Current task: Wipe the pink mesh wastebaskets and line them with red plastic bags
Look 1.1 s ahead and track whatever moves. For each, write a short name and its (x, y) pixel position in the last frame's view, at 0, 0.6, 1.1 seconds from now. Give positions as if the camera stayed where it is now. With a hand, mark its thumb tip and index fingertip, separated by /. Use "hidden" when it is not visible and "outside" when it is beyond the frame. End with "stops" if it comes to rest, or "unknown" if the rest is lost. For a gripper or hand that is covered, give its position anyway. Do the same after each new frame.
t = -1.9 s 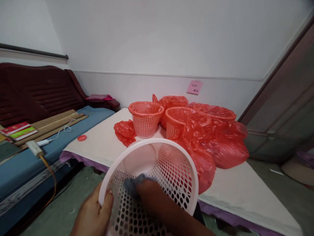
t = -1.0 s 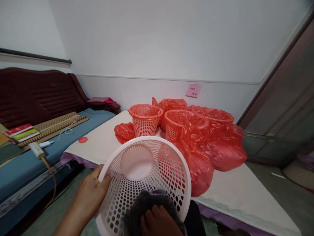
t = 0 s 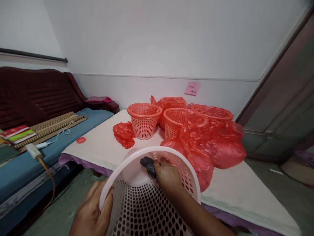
blue-gray speckled cleaning cloth: (148, 166) (145, 171) (172, 171)
left hand: (113, 191)/(116, 179) (111, 177)/(115, 167) (114, 181)/(113, 171)
right hand: (161, 171)/(157, 168) (160, 179)/(152, 169) (187, 178)/(187, 157)

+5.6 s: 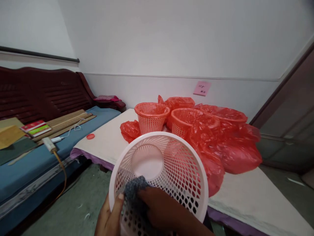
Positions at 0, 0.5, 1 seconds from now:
pale pink mesh wastebasket: (156, 178) (152, 170) (147, 161)

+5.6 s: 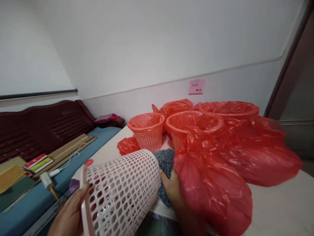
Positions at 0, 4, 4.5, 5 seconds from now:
pale pink mesh wastebasket: (121, 190) hidden hidden (127, 171)
blue-gray speckled cleaning cloth: (165, 169) (139, 187) (171, 171) (123, 200)
right hand: (161, 169)/(163, 161) (140, 209)/(143, 186) (169, 166)/(170, 158) (129, 216)/(122, 203)

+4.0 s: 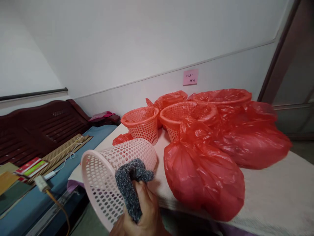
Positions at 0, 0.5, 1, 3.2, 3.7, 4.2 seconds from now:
pale pink mesh wastebasket: hidden hidden (119, 167) (113, 180) (113, 180) (110, 171)
blue-gray speckled cleaning cloth: (130, 182) (165, 163) (114, 197) (151, 159) (158, 157) (115, 196)
right hand: (132, 205)/(134, 181) (162, 158)/(163, 151) (121, 212)/(113, 200) (147, 180)/(146, 163) (156, 167)/(155, 152) (118, 215)/(113, 213)

